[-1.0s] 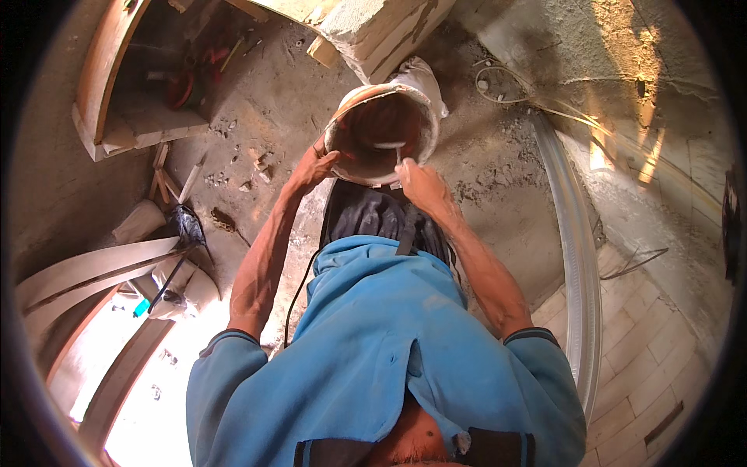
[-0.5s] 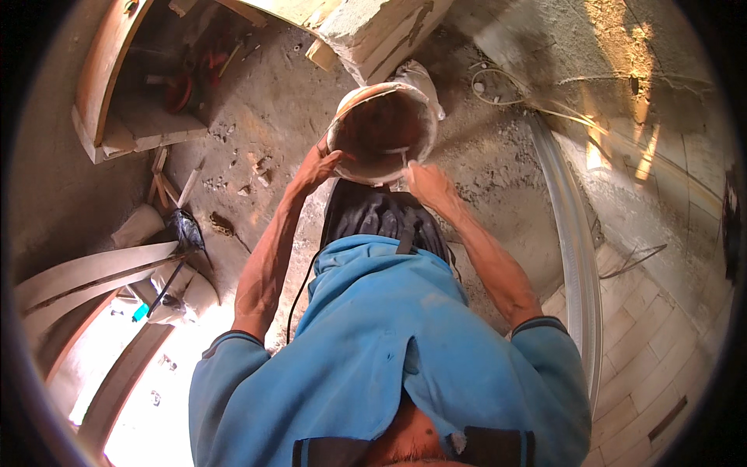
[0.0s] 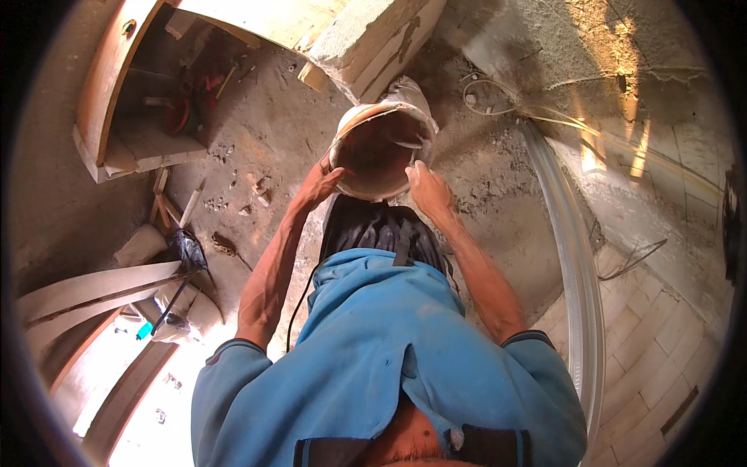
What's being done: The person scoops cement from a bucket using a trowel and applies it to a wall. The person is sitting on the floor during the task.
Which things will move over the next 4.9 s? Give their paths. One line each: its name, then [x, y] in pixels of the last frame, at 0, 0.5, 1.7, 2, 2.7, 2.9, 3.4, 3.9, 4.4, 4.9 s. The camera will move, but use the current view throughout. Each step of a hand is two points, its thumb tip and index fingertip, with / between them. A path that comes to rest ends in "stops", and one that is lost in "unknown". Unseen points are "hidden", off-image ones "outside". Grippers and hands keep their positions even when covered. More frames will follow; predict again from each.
cement-stained orange bucket: [381, 149] [388, 142] [392, 130] [332, 152] [278, 172] [280, 158] [275, 168] [275, 166] [275, 171] [274, 173]
metal trowel with orange handle: [407, 144] [416, 147] [396, 148] [413, 114] [395, 57] [404, 51] [418, 42] [428, 30] [433, 21] [432, 16]
left hand: [345, 171]/[349, 153] [349, 166]/[347, 133] [357, 153]/[359, 146] [307, 171]/[312, 171] [253, 191]/[260, 196] [254, 175]/[261, 181] [248, 179]/[254, 184] stops
right hand: [407, 177]/[416, 180] [439, 157]/[440, 152] [417, 180]/[420, 169] [431, 147]/[427, 139] [396, 81]/[402, 79] [418, 78]/[418, 80] [421, 61]/[418, 61] [428, 50]/[427, 50] [440, 42]/[434, 44] [435, 34]/[438, 35]

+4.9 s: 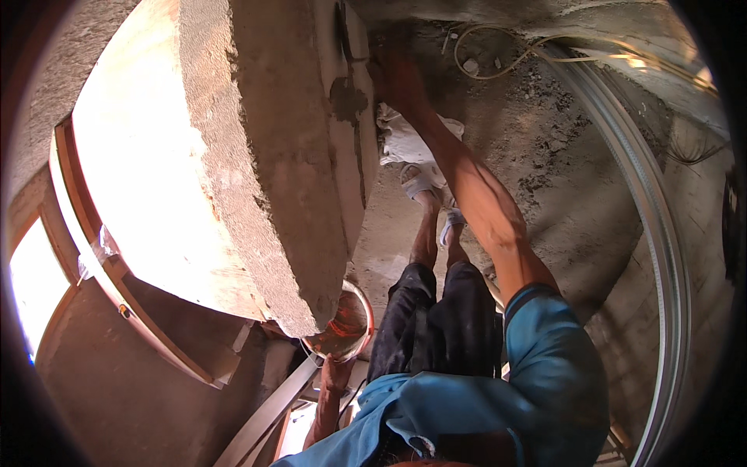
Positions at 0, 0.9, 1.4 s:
cement-stained orange bucket: [344, 322] [361, 321] [400, 339]
metal trowel with orange handle: [345, 41] [396, 121] [328, 186]
left hand: [330, 353]/[338, 344] [377, 355]/[378, 344] [414, 364]/[419, 357]
right hand: [375, 66]/[378, 58] [439, 212]/[400, 188] [364, 225]/[371, 210]

